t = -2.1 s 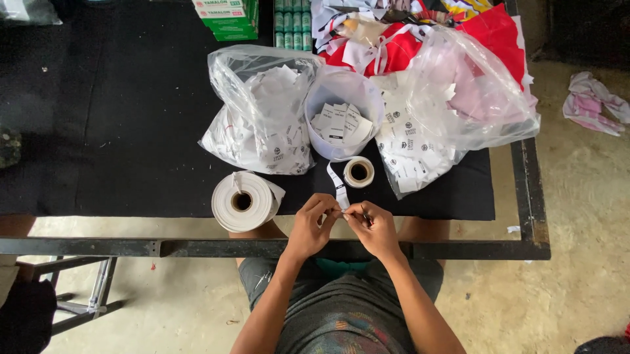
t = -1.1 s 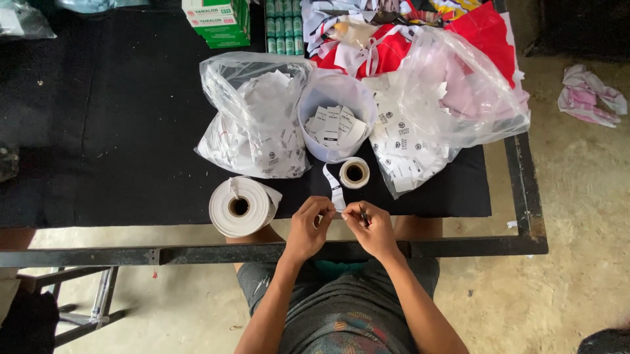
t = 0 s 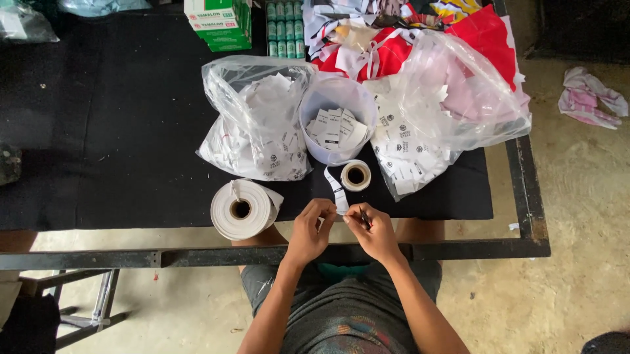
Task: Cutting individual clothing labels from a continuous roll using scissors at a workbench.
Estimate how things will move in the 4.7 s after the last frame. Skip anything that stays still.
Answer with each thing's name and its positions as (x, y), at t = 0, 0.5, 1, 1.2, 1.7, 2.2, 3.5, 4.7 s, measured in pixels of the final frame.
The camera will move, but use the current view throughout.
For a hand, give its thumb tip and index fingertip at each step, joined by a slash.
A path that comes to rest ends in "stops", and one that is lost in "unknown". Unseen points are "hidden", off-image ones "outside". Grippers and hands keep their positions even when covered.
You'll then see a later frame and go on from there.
small black and red thread scissors: (365, 218) (365, 218) (367, 213) (366, 216) (363, 217) (364, 220) (368, 216) (344, 213)
right hand: (347, 218)/(348, 219) (346, 217)/(347, 217) (347, 211)/(347, 208) (345, 211)/(343, 206) (344, 213)/(339, 211) (344, 215)/(340, 214) (350, 211)/(347, 207) (346, 211)/(340, 213)

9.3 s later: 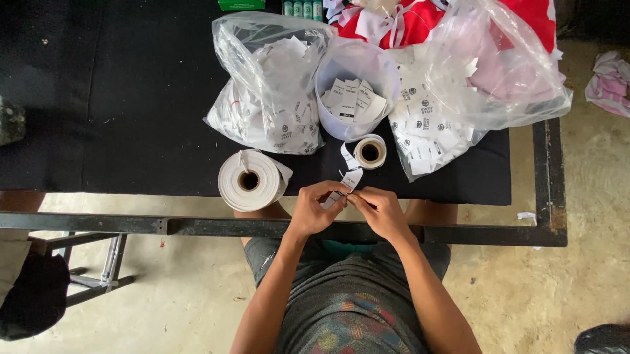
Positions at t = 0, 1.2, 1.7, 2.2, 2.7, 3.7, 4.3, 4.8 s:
left hand: (344, 196)/(352, 190) (339, 187)/(339, 182) (341, 186)/(341, 185) (341, 186)/(343, 186) (343, 187)/(343, 187) stops
right hand: (352, 193)/(342, 193) (352, 194)/(346, 199) (350, 193)/(343, 197) (350, 193)/(345, 200) (347, 190)/(343, 200) (344, 189)/(354, 211) stops

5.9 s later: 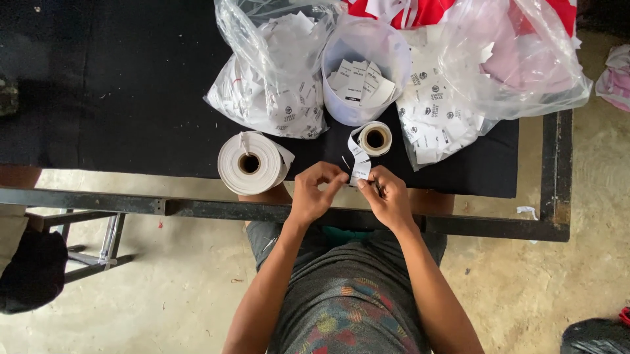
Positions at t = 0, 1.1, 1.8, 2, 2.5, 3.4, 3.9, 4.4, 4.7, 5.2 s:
small black and red thread scissors: (378, 187) (388, 184) (390, 182) (390, 183) (389, 182) (362, 184) stops
left hand: (347, 175)/(341, 181) (340, 185)/(336, 187) (352, 191)/(356, 187) (350, 188)/(348, 185) (332, 166)/(324, 163) (339, 174)/(343, 169) (340, 175)/(347, 170) (325, 168)/(315, 141) (334, 172)/(339, 161) (342, 179)/(349, 172)
right hand: (359, 177)/(370, 192) (360, 184)/(369, 163) (365, 186)/(370, 165) (366, 181)/(369, 162) (366, 179)/(364, 161) (357, 187)/(351, 183) stops

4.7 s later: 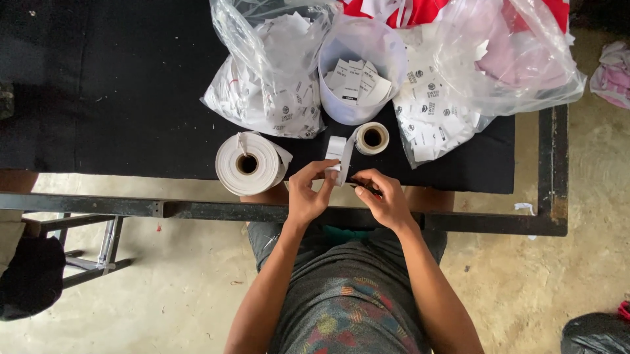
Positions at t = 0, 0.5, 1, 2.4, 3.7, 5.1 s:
left hand: (333, 171)/(338, 160) (342, 177)/(349, 171) stops

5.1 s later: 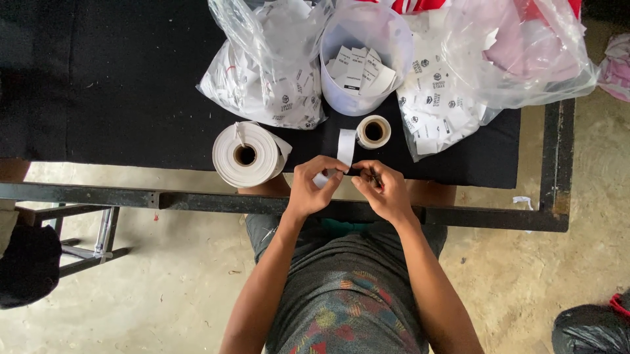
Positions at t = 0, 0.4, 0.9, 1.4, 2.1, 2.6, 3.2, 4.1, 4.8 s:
small black and red thread scissors: (372, 178) (376, 176) (389, 173) (380, 179) (388, 174) (381, 182) (365, 182) (371, 179) (374, 182)
cut white clothing label: hidden hidden hidden hidden hidden hidden (317, 148) (353, 82) hidden
left hand: (339, 173)/(350, 167) (353, 181)/(351, 173) (347, 177)/(352, 159) (351, 176)/(350, 178) (358, 178)/(350, 187) (357, 179)/(355, 171) (324, 154)/(328, 147) (366, 79)/(371, 74) (367, 75)/(372, 68)
right hand: (353, 177)/(355, 170) (357, 171)/(355, 180) (367, 166)/(371, 178) (354, 175)/(362, 190) (369, 165)/(372, 181) (354, 176)/(364, 190) (353, 181)/(348, 183) (355, 174)/(354, 185) (358, 174)/(357, 184)

